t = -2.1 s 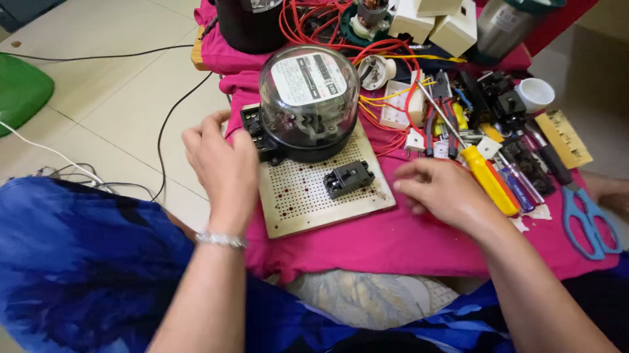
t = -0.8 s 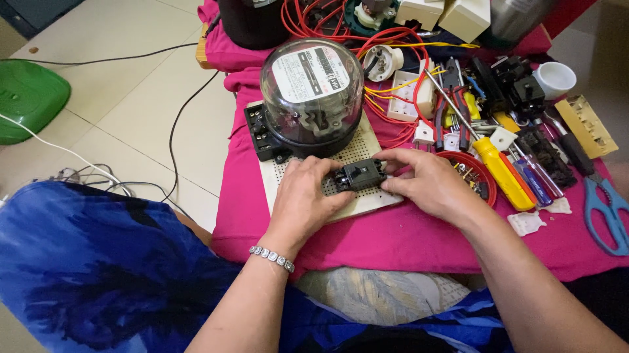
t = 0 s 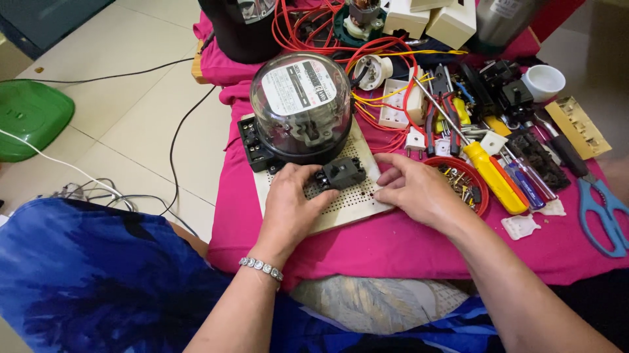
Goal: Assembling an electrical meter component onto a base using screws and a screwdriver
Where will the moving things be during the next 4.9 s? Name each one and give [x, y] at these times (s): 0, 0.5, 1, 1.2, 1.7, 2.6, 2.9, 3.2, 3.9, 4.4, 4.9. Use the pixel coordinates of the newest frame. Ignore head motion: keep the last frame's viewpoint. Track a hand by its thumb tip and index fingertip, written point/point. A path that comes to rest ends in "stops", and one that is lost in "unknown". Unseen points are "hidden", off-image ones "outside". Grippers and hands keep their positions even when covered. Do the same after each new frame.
small black circuit breaker: [341, 174] [340, 170] [353, 185] stops
left hand: [336, 196]/[321, 171] [338, 191]/[320, 168] [344, 205]/[333, 177] [348, 210]/[335, 177] [345, 207]/[334, 179] [342, 207]/[334, 178] [342, 207]/[334, 179] [341, 211]/[334, 180] [343, 214]/[332, 176] [337, 210]/[333, 180] [337, 210]/[334, 179]
right hand: [379, 203]/[376, 161] [376, 200]/[376, 165] [375, 204]/[369, 172] [375, 203]/[370, 170] [374, 205]/[370, 174] stops

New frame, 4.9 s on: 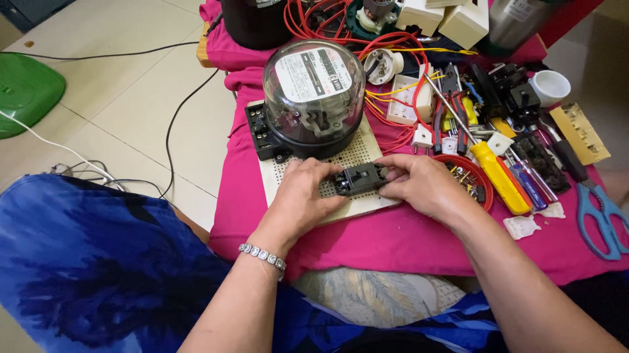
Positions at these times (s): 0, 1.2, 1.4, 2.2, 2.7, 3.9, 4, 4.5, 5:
small black circuit breaker: [360, 179] [365, 157] [362, 161] [371, 167] [369, 161] [353, 141] [356, 146] [355, 165] [358, 179]
left hand: [342, 201]/[340, 170] [341, 157]/[343, 174] [335, 159]/[351, 184] [346, 161]/[358, 187] [347, 158]/[351, 179] [348, 161]/[332, 146] [350, 170]/[334, 148] [349, 190]/[340, 155] [347, 205]/[340, 170]
right hand: [380, 199]/[377, 168] [391, 170]/[386, 149] [406, 151]/[388, 144] [390, 144]/[386, 153] [361, 161]/[376, 144] [356, 210]/[380, 173] [359, 206]/[387, 172] [392, 189]/[405, 160] [376, 198]/[378, 158]

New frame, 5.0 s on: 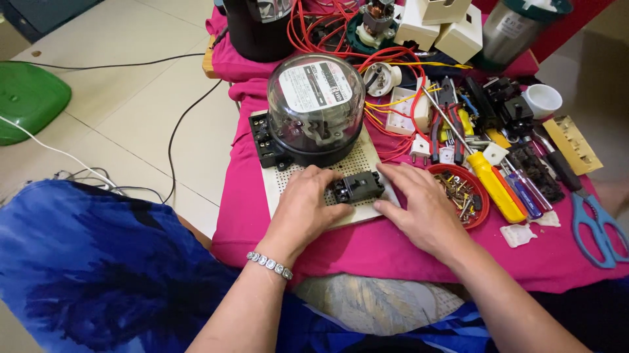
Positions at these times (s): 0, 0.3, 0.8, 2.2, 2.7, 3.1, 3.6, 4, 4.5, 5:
left hand: [347, 212]/[341, 178] [341, 209]/[338, 179] [341, 209]/[339, 181] [340, 208]/[337, 181] [340, 208]/[337, 181] [340, 209]/[337, 182] [339, 208]/[336, 181] [339, 208]/[336, 181] [337, 208]/[336, 181] [361, 208]/[351, 171]
right hand: [376, 206]/[378, 167] [379, 199]/[377, 170] [379, 197]/[378, 169] [387, 202]/[387, 168] [386, 197]/[379, 171] [385, 196]/[379, 169] [384, 195]/[377, 171] [383, 195]/[377, 171] [379, 198]/[374, 169] [378, 198]/[374, 170]

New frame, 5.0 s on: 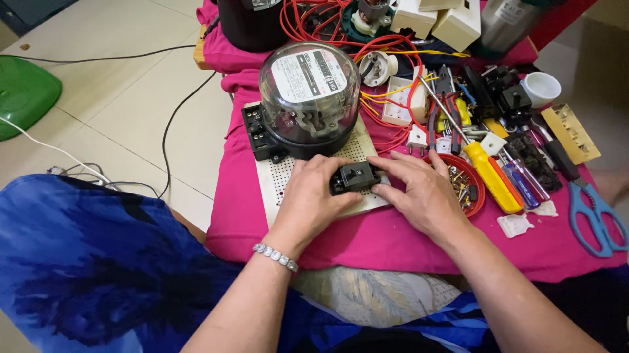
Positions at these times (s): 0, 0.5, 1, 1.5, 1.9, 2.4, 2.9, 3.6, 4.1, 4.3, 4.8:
small silver screw: hidden hidden hidden hidden hidden [416, 159] [405, 164] hidden hidden hidden hidden
right hand: [376, 189]/[372, 160] [393, 189]/[393, 150] [480, 182]/[475, 178] [465, 195]/[464, 193] [445, 198]/[449, 198] [441, 156]/[416, 154] [414, 181]/[404, 155] [450, 199]/[456, 190] [489, 192]/[475, 198] [484, 195]/[472, 191] [475, 188]/[463, 182]

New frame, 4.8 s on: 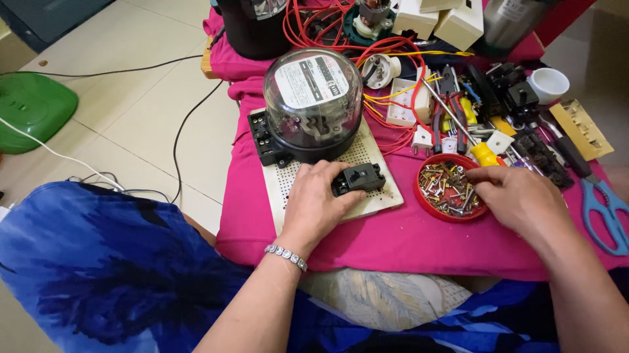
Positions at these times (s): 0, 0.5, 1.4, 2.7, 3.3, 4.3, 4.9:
right hand: [484, 185]/[472, 180] [469, 188]/[454, 174] [454, 187]/[442, 171] [467, 174]/[468, 180] [447, 182]/[453, 181] [474, 188]/[474, 187] [475, 191]/[473, 189]

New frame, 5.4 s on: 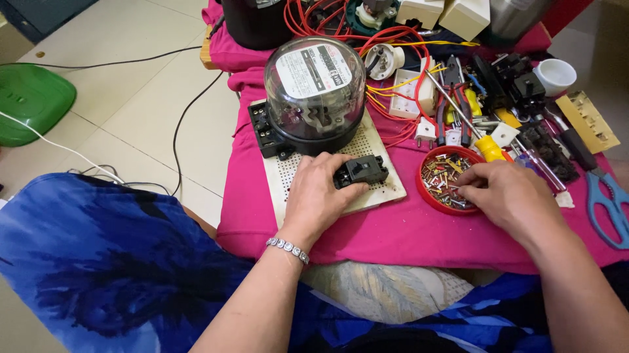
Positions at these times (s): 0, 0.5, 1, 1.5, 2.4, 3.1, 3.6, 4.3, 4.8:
small silver screw: hidden hidden hidden hidden [384, 161] [392, 162] [414, 157] hidden hidden
right hand: [465, 195]/[461, 189] [462, 178]/[467, 163] [454, 189]/[458, 192] [442, 168]/[440, 172] [396, 165]/[393, 157] [401, 167]/[396, 158] [426, 164]/[420, 161] [470, 202]/[469, 203] [473, 180]/[480, 180]

